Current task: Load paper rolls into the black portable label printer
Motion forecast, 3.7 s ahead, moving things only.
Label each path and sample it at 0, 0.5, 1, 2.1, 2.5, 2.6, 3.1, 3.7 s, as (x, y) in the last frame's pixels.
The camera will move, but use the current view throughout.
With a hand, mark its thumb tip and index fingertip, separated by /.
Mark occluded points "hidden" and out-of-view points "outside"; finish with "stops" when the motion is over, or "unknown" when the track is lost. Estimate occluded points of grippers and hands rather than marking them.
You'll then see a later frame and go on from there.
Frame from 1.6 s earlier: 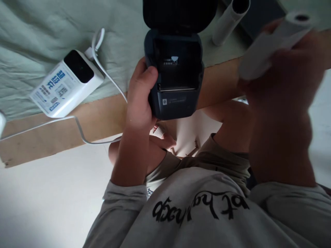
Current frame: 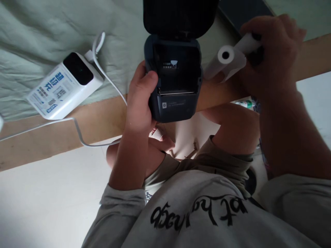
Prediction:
black portable label printer: (174, 74) (174, 76) (173, 83) (175, 78) (176, 76) (175, 76) (173, 74) (175, 82)
thin white paper roll with wide core: (248, 43) (223, 48) (181, 56) (182, 96) (182, 106) (182, 106) (179, 104) (181, 114)

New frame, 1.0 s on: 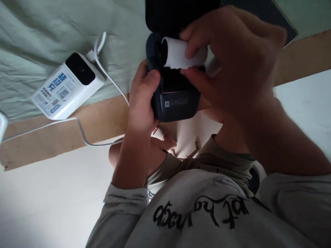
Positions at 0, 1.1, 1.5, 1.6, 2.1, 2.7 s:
black portable label printer: (175, 81) (177, 76) (178, 74) (176, 74) (175, 73) (177, 80)
thin white paper roll with wide core: (184, 53) (184, 94) (184, 105) (184, 104) (181, 102) (183, 113)

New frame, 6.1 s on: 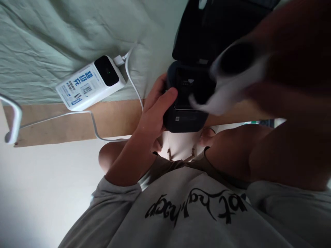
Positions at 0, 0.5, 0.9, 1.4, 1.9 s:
white paper roll with narrow core: (242, 88) (242, 88) (242, 88) (237, 83) (240, 73)
thin white paper roll with wide core: hidden (264, 34) (249, 49) stops
left hand: (175, 87)/(179, 84) (176, 85)/(182, 77) (176, 85)/(182, 79) (175, 86)/(182, 74) (173, 85)/(183, 76)

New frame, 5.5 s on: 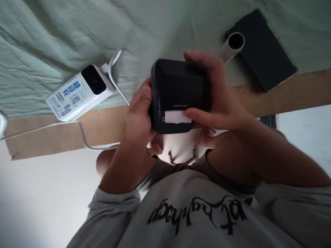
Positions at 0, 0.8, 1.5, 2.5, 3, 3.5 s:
black portable label printer: (177, 93) (181, 78) (180, 88) (179, 88) (180, 88) (175, 98)
white paper roll with narrow core: (177, 116) (182, 103) hidden (213, 82) stops
thin white paper roll with wide core: (232, 47) (232, 47) (232, 47) (228, 51) (227, 59) (199, 80)
left hand: (149, 81)/(163, 88) (164, 90)/(174, 89) (165, 92)/(163, 73) (172, 101)/(162, 73) (173, 101)/(164, 73) (170, 103)/(162, 73)
right hand: (186, 119)/(187, 58) (183, 95)/(185, 87) unknown

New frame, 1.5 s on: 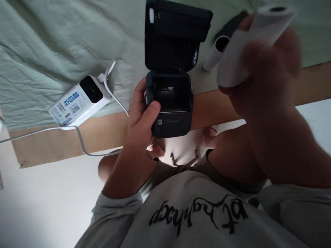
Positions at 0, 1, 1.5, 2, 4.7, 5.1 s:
black portable label printer: (171, 93) (171, 93) (172, 93) (167, 103) (170, 100) (168, 99)
thin white paper roll with wide core: (216, 52) (218, 54) (217, 61) (184, 87) (173, 124) (172, 122)
left hand: (156, 98)/(155, 80) (164, 107)/(153, 80) (165, 106)/(155, 80) (162, 108)/(154, 80) (166, 109)/(158, 93) (167, 107)/(160, 95)

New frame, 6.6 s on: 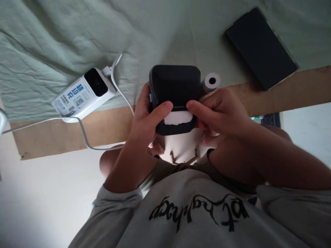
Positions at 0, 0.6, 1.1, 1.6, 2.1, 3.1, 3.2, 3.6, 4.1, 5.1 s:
black portable label printer: (175, 96) (173, 96) (173, 96) (175, 96) (177, 86) (177, 90) stops
white paper roll with narrow core: (211, 83) (211, 83) (211, 83) (211, 83) (211, 83) (211, 83) (211, 83) (211, 83) (211, 83) (218, 72)
thin white paper roll with wide core: (178, 118) (177, 117) (177, 118) (175, 116) (178, 98) (263, 39) (273, 21) (232, 48) (223, 55) (223, 55)
left hand: (172, 100)/(166, 89) (160, 94)/(163, 85) (153, 98)/(158, 94) (155, 96)/(158, 97) (158, 94)/(165, 85) (158, 96)/(164, 88) (158, 96)/(165, 91) (158, 96)/(166, 84) (158, 96)/(165, 89) (166, 100)/(166, 86)
right hand: (181, 107)/(202, 129) (182, 105)/(201, 128) (184, 106)/(201, 129) (182, 114)/(207, 128) (204, 80)/(208, 111) (247, 43)/(238, 24) (266, 23)/(256, 13) (218, 67)/(225, 42) (222, 91)/(219, 66) (218, 88)/(218, 51)

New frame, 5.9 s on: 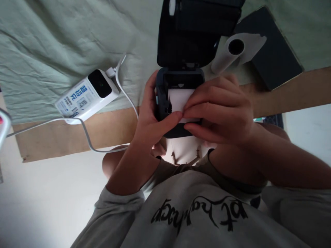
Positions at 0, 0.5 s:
white paper roll with narrow core: (180, 100) (186, 105)
left hand: (182, 115)/(165, 77) (183, 127)/(161, 69)
right hand: (185, 125)/(189, 117) (214, 96)/(253, 8)

